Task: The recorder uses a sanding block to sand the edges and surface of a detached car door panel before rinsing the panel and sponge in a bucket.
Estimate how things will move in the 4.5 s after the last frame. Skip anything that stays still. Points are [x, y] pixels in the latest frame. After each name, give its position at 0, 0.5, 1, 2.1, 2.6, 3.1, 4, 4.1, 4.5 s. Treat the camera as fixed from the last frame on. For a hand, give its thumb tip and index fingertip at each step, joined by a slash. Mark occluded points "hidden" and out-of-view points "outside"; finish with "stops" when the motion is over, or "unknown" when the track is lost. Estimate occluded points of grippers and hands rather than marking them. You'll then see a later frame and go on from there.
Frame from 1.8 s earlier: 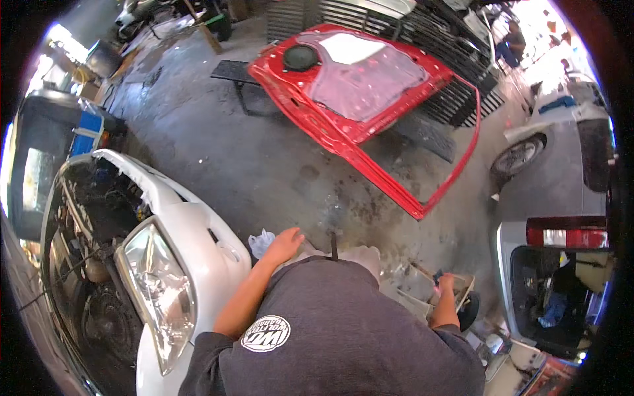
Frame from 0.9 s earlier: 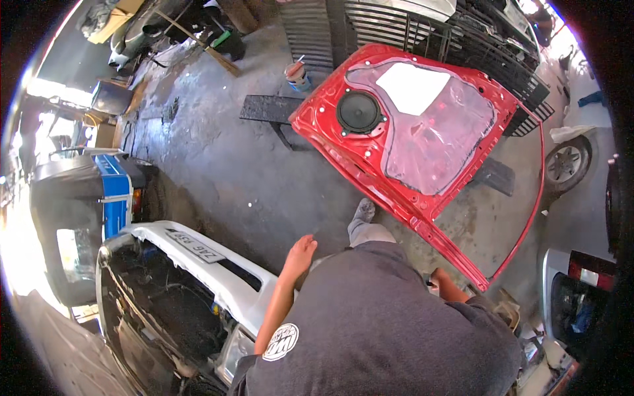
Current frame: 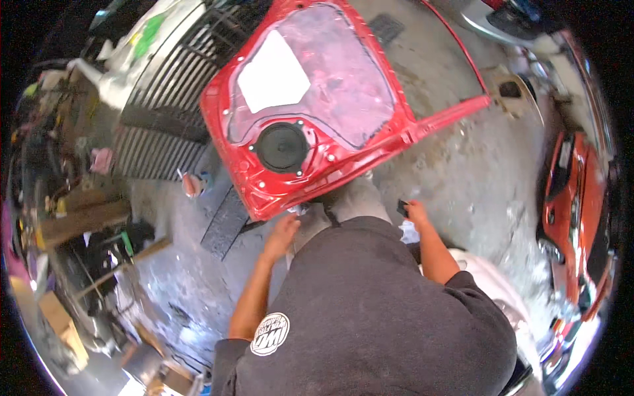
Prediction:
small dark sanding sponge: [403, 207] [372, 180] [364, 150] hidden [369, 144] [368, 152] [385, 157] [387, 158] [394, 160]
left hand: [298, 220]/[296, 212] [320, 176]/[321, 159] [326, 154]/[344, 127] unknown
right hand: [405, 203]/[404, 202] [374, 179]/[371, 176] [354, 156]/[365, 151] unknown

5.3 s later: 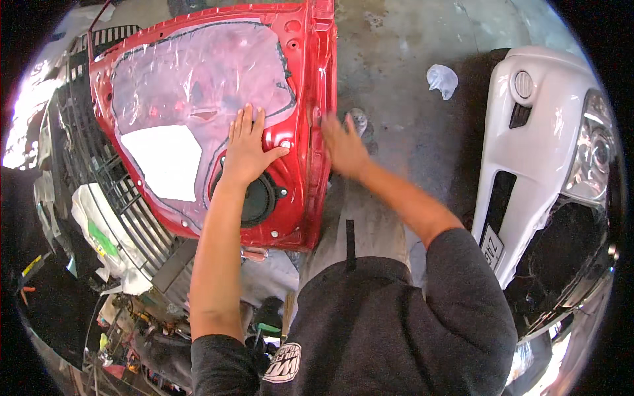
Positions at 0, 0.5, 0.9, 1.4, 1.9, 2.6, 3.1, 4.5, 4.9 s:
small dark sanding sponge: [319, 118] [316, 119] [318, 134] [305, 159] [302, 176] [295, 122] [309, 50] [305, 192] [303, 197]
right hand: [326, 144]/[326, 122] [326, 147]/[320, 126] [332, 163]/[323, 138] [306, 178]/[309, 163] [284, 184]/[302, 167] [291, 116]/[304, 108] [292, 60]/[314, 45] [285, 209]/[306, 177] [288, 209]/[308, 187]

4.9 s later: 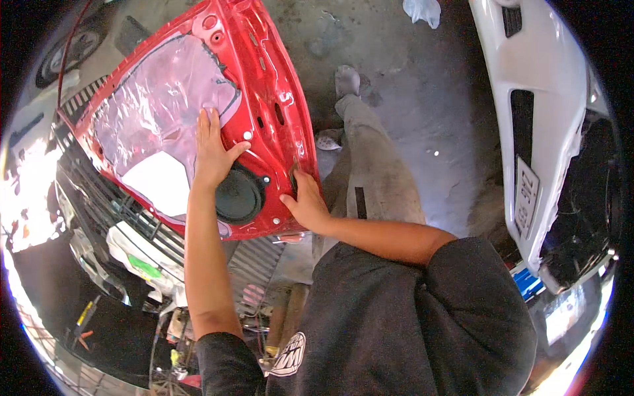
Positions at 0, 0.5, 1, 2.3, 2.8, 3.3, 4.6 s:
small dark sanding sponge: [295, 176] [263, 37] [313, 160] [346, 142] [321, 127] [321, 131] [321, 137]
right hand: [283, 193]/[299, 164] [279, 45]/[260, 35] [331, 157]/[313, 154] [343, 126]/[345, 120] [319, 120]/[323, 118] [319, 127]/[323, 117] [315, 135]/[319, 135]

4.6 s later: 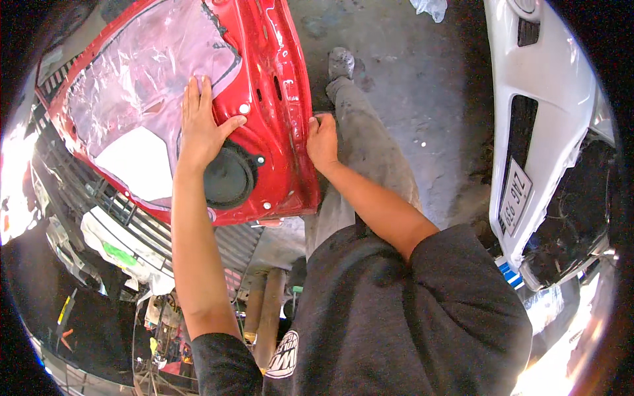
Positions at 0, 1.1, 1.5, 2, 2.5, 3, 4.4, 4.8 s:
small dark sanding sponge: [318, 118] [301, 8] [302, 7] [325, 110] [361, 138] [498, 46] outside [290, 1]
right hand: [313, 115]/[317, 115] outside/[296, 1] [293, 3]/[300, 5] [316, 107]/[321, 109] [349, 130]/[353, 126] [505, 26]/[472, 14] unknown

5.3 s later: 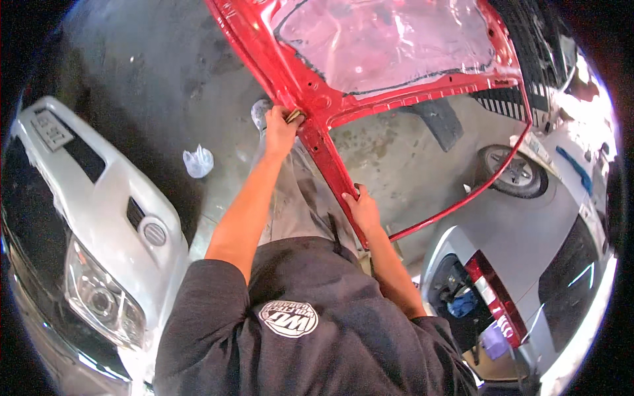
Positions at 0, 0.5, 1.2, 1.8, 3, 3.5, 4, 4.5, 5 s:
small dark sanding sponge: [294, 116] [293, 112] [302, 122] [267, 106] [298, 119] [290, 88] [286, 88] [294, 110] [276, 125]
left hand: [300, 115]/[288, 112] [305, 112]/[291, 112] [310, 128]/[289, 120] [268, 106]/[265, 102] [298, 127]/[291, 110] [284, 104]/[287, 85] [282, 105]/[286, 85] [290, 126]/[292, 105] [271, 122]/[269, 115]

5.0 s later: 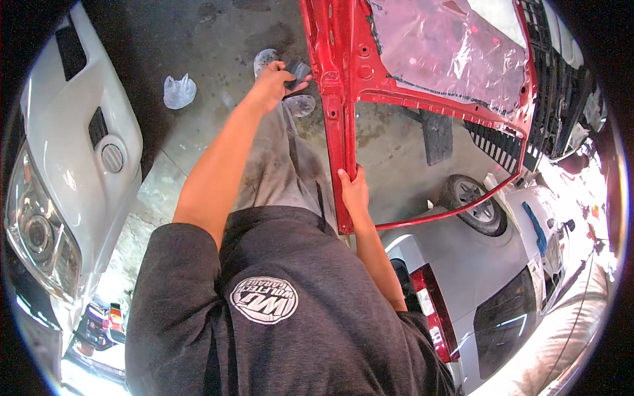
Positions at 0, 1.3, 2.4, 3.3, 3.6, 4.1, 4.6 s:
small dark sanding sponge: [298, 74] [302, 72] [300, 53] [352, 37] [357, 47] [357, 29] outside
left hand: [296, 69]/[294, 61] [315, 71]/[309, 73] [311, 52]/[298, 48] [383, 61]/[352, 33] [381, 79]/[355, 46] [382, 59]/[357, 26] [379, 4]/outside

